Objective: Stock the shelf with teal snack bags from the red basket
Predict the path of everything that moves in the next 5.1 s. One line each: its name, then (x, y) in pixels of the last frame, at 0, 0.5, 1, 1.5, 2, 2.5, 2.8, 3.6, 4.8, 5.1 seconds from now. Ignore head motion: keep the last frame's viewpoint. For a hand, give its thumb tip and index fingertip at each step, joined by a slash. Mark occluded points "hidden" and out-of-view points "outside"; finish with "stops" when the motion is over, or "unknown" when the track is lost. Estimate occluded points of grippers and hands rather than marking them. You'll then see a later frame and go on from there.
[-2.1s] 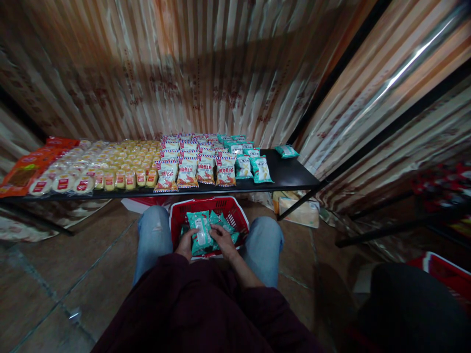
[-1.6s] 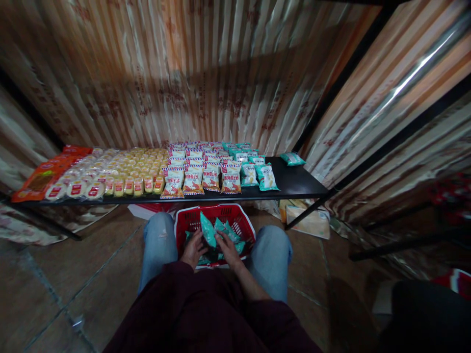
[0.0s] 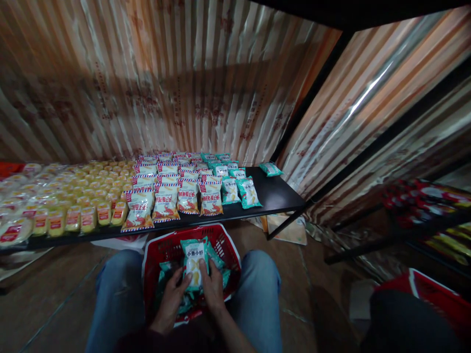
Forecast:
teal snack bag: (195, 263) (197, 260) (198, 257) (210, 255) (233, 223) (238, 201) (238, 199) (237, 198) stops
right hand: (202, 260)/(199, 261) (206, 258)/(203, 259) (207, 257)/(205, 255) (220, 253)/(213, 256) (246, 226)/(240, 225) (249, 205)/(247, 206) (249, 203)/(246, 203) (253, 203)/(255, 197) (252, 193)/(260, 188) (251, 193)/(257, 188)

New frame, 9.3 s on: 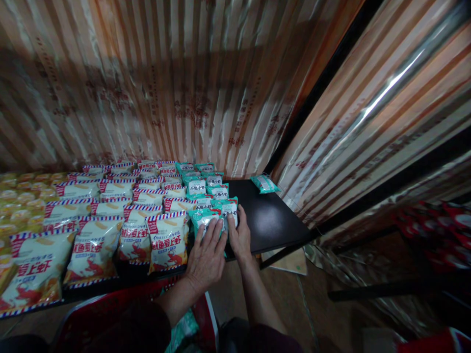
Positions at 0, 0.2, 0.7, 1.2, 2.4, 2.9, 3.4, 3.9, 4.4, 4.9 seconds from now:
shrimp snack bag with striped edges: (168, 241) (168, 241) (168, 241) (168, 241) (168, 241) (168, 241) (168, 239) (169, 237) (169, 236) (171, 230)
left hand: (225, 253)/(227, 232) (224, 253)/(227, 231) (227, 257)/(228, 236) (224, 256)/(226, 237) (223, 250)/(227, 231) (221, 271)/(228, 250) (176, 284)/(181, 257) (167, 280)/(170, 253) (174, 276)/(178, 249) (163, 270)/(171, 245)
right hand: (231, 215)/(239, 205) (230, 216)/(237, 206) (233, 218)/(241, 206) (230, 220)/(236, 208) (226, 220)/(234, 207) (235, 237)/(239, 222) (186, 259)/(190, 236) (169, 238)/(179, 218) (169, 234)/(180, 213) (173, 235)/(187, 215)

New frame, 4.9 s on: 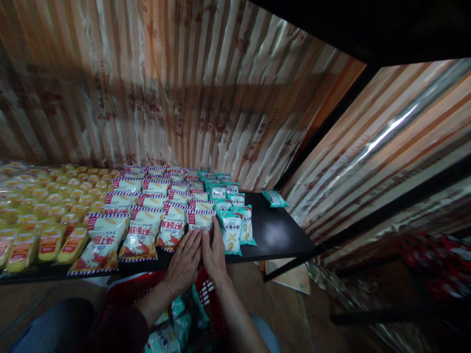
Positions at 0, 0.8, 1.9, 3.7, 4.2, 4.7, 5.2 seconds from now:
teal snack bag: hidden hidden (174, 312) (168, 345) (167, 344) outside outside
left hand: (195, 258)/(206, 238) (202, 259)/(210, 242) outside/(149, 344) outside outside/(152, 344) outside outside/(144, 339)
right hand: (207, 231)/(214, 217) (197, 284)/(202, 260) (165, 335)/(171, 317) outside/(184, 317) outside/(180, 315) unknown

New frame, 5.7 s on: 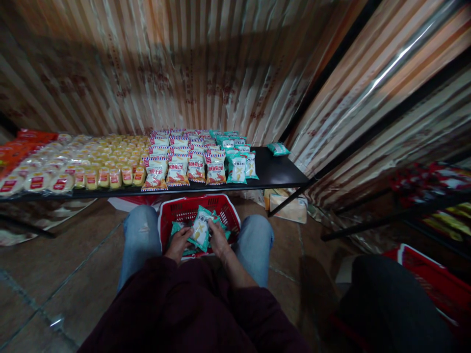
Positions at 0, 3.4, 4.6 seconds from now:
teal snack bag: (202, 228) (200, 222) (202, 218)

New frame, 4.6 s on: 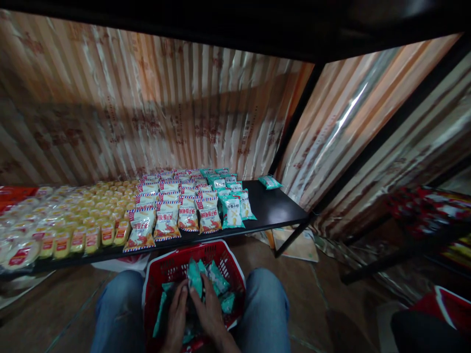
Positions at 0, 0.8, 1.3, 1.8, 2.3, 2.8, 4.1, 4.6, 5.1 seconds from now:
teal snack bag: (246, 204) (246, 204) (246, 204) (246, 204) (246, 204) (246, 204) (242, 196) stops
teal snack bag: (195, 281) (204, 276) (217, 260) (244, 242) (258, 226) (255, 212) stops
left hand: (186, 288)/(188, 283) (198, 281)/(196, 279) (213, 266)/(207, 260) (235, 252)/(230, 243) (251, 244)/(248, 224) (253, 234)/(257, 217) (253, 226)/(257, 215) stops

